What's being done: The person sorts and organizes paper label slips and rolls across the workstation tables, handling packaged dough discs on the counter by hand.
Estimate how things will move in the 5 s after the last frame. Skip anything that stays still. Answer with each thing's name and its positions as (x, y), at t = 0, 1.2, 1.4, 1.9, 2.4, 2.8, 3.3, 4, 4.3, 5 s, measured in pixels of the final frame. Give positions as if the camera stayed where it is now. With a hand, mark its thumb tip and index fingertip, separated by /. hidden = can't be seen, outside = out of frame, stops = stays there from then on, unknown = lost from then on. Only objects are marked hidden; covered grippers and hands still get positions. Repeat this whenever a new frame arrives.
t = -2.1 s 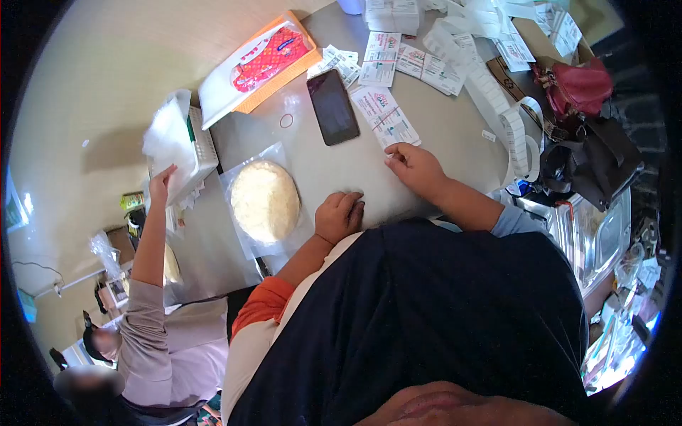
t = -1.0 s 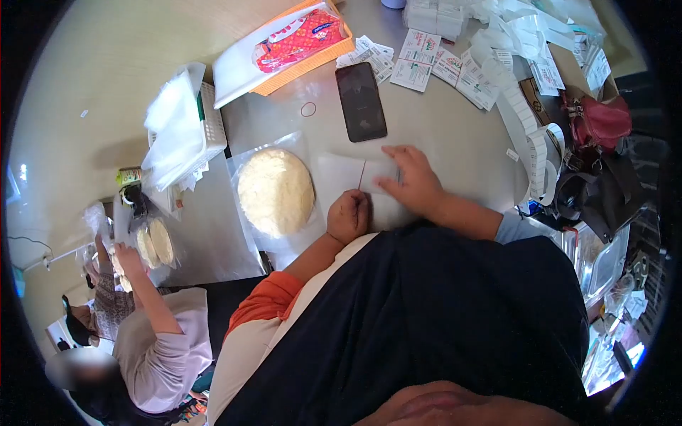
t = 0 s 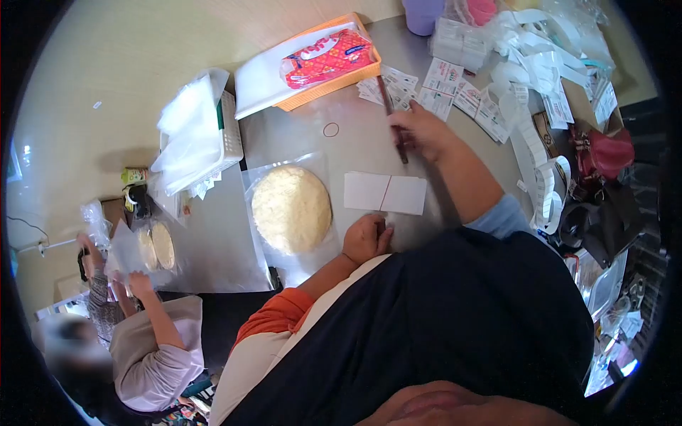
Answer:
rubber-banded bundle of label slips: (385, 193) (381, 200) (375, 178) (379, 109) (379, 109) (379, 109) (379, 109) (379, 109) (379, 109) hidden
black smartphone: (392, 119) (392, 43) stops
left hand: (390, 230)/(382, 222) (390, 229)/(383, 219) (390, 228)/(382, 219) (389, 229)/(382, 221) (392, 231)/(387, 224) (393, 230)/(388, 223) (392, 231)/(389, 227) (395, 227)/(389, 223) (425, 245)/(411, 226) (440, 239)/(425, 229)
right hand: (389, 118)/(408, 108) (395, 202)/(393, 181) (396, 187)/(392, 182) (431, 217)/(432, 183) (463, 225)/(474, 200) (464, 225)/(476, 202) (465, 226)/(478, 206) (451, 256)/(462, 232) (492, 352)/(500, 344) (554, 369)/(549, 370)

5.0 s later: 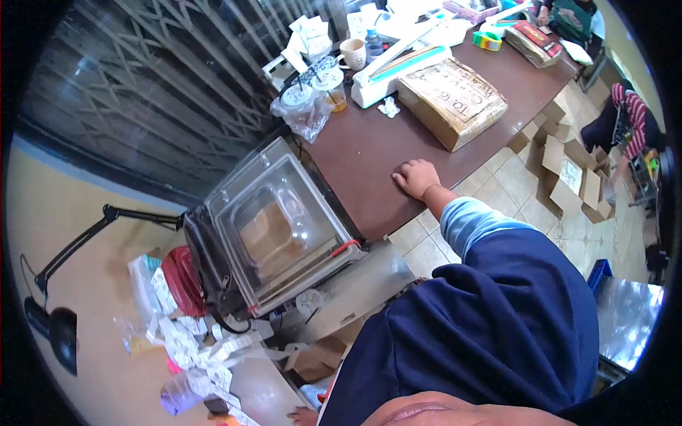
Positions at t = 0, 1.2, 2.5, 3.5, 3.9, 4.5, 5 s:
thick banded stack of label slips: hidden hidden (450, 23) (442, 24) (456, 5) (471, 45) (471, 38)
left hand: (290, 406)/(285, 416) (426, 271)/(421, 274) (394, 135)/(382, 140) (390, 141)/(378, 143) stops
right hand: (397, 175)/(406, 174) (490, 150)/(496, 149) (519, 85)/(519, 93) (452, 29)/(448, 23) (464, 12)/(464, 8) (474, 52)/(471, 48) (461, 34)/(462, 32)

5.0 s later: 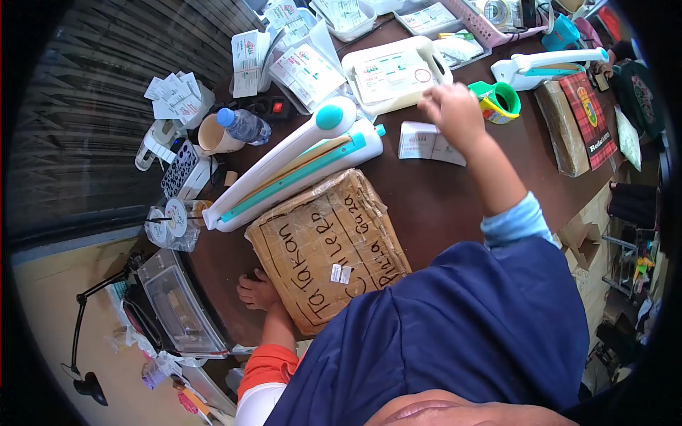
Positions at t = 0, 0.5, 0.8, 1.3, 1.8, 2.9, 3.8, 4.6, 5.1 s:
thick banded stack of label slips: (433, 144) (433, 144) (433, 144) (433, 144) (430, 134) outside outside outside outside
red rubber band: (423, 76) (418, 72) (416, 70) (425, 60) hidden hidden hidden hidden hidden
left hand: (256, 271)/(242, 277) (257, 271)/(242, 277) (256, 271)/(241, 277) (257, 271)/(241, 277) (257, 271)/(243, 277) (307, 370)/(290, 348) (330, 397)/(301, 401) (332, 397)/(304, 403) (341, 410)/(309, 410)
right hand: (422, 105)/(429, 98) (426, 71)/(424, 74) (424, 68)/(421, 71) (428, 62)/(425, 63) (437, 159)/(441, 114) (370, 394)/(367, 376) (350, 411)/(346, 388) (351, 414)/(349, 388) (357, 418)/(354, 393)

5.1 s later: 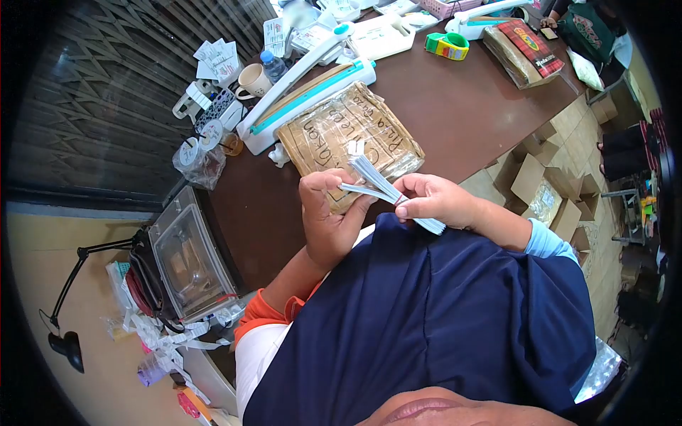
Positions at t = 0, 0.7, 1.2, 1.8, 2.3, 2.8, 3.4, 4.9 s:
thick banded stack of label slips: (396, 195) (444, 179) (519, 168) (525, 146) (445, 127) (373, 130) (373, 126) (312, 362)
thin stack of label slips: (370, 193) (371, 183) (416, 99) (375, 36) (375, 36) (375, 36) (375, 36) hidden
left hand: (377, 203)/(342, 182) (370, 172)/(360, 173) (443, 81)/(444, 76) (409, 47)/(416, 31) (432, 125)/(431, 127) (361, 145)/(363, 145) (361, 143)/(363, 141) (318, 376)/(319, 371)
right hand: (397, 211)/(386, 202) (455, 197)/(430, 190) (522, 174)/(509, 174) (528, 152)/(518, 154) (457, 145)/(453, 113) (407, 25)/(407, 18) (454, 141)/(451, 124) (454, 150)/(455, 131)

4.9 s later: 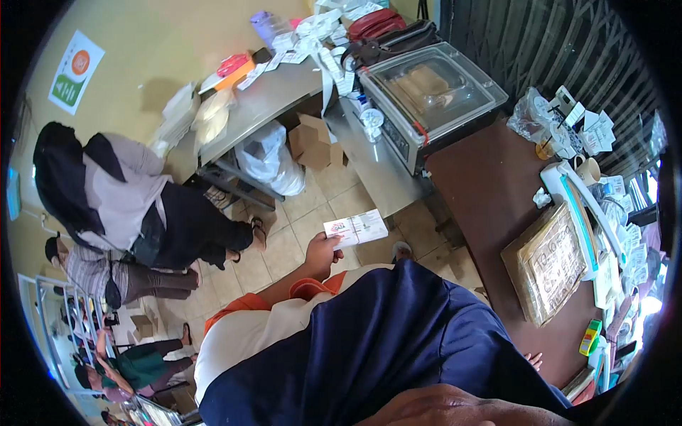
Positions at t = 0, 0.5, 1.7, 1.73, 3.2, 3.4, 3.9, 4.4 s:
thick banded stack of label slips: (355, 229) (319, 209) (291, 128) (292, 127) (264, 115) stops
left hand: (338, 237)/(341, 236) (300, 208)/(303, 209) (260, 119)/(264, 118) (262, 116)/(265, 114) (251, 111)/(247, 99) stops
right hand: (529, 350)/(540, 350) (484, 254)/(492, 249) (274, 118)/(283, 118) (275, 116)/(284, 116) (286, 94)/(289, 96) (286, 86)/(289, 88) (288, 66)/(293, 67) (308, 50)/(309, 48)

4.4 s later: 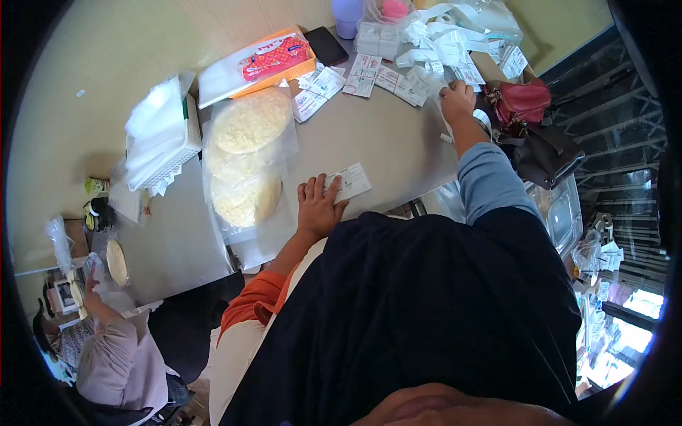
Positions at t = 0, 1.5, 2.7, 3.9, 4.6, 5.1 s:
long white sticker strip: (453, 104) (413, 159) (436, 104) (441, 165) (417, 163) (405, 160)
left hand: (345, 201)/(337, 178) (383, 176)/(400, 184) outside (419, 219)/(420, 206) (357, 199)/(354, 194) (333, 193)/(328, 194)
right hand: (443, 98)/(441, 91) (410, 245)/(398, 245) (475, 231)/(474, 220) (433, 199)/(430, 213) (391, 194)/(393, 206) (368, 208)/(370, 202)

